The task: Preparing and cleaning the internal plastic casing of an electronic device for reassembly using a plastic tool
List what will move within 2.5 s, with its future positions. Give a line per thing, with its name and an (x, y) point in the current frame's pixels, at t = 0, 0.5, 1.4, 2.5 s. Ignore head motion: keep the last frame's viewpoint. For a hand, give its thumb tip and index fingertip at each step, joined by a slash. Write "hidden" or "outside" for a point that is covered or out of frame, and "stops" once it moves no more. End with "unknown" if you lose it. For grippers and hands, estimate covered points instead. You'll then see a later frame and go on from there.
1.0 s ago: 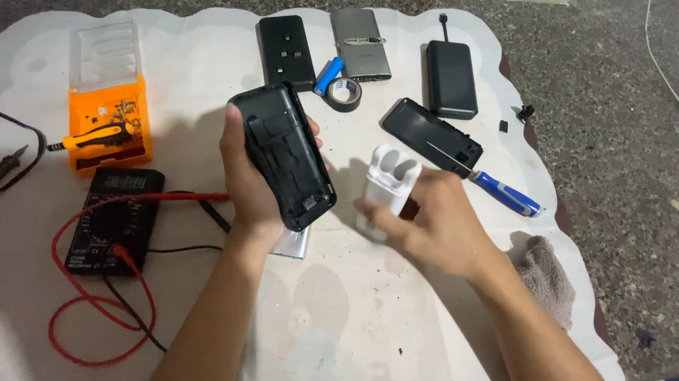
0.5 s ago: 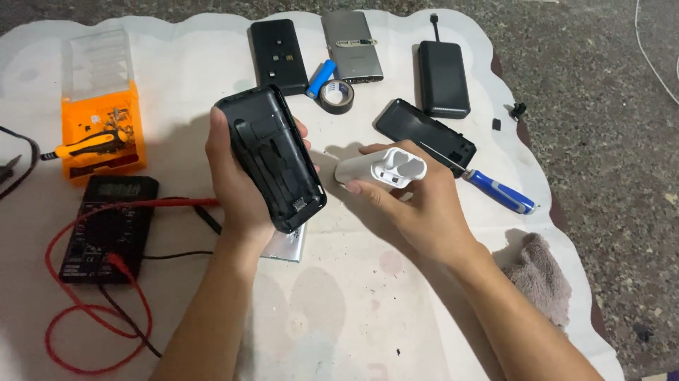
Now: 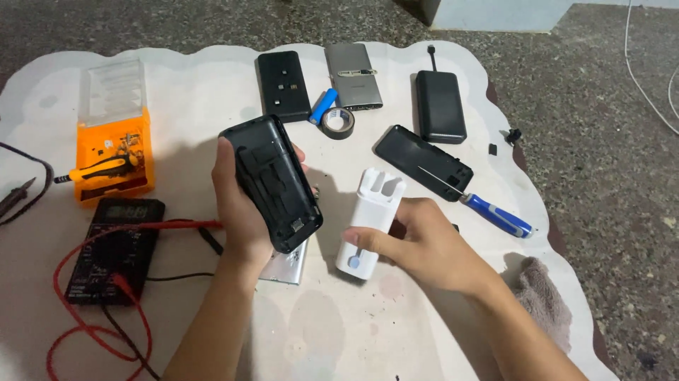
black plastic power bank casing: (273, 183) (279, 186) (334, 217) (368, 219)
white plastic cleaning brush: (369, 223) (423, 180) (406, 202) (423, 227)
left hand: (224, 143)/(293, 146) (248, 144)/(290, 154) (317, 160)/(334, 136) (295, 156)/(339, 168)
right hand: (351, 234)/(357, 244) (404, 177)/(408, 197) (382, 198)/(405, 154) (406, 170)/(395, 163)

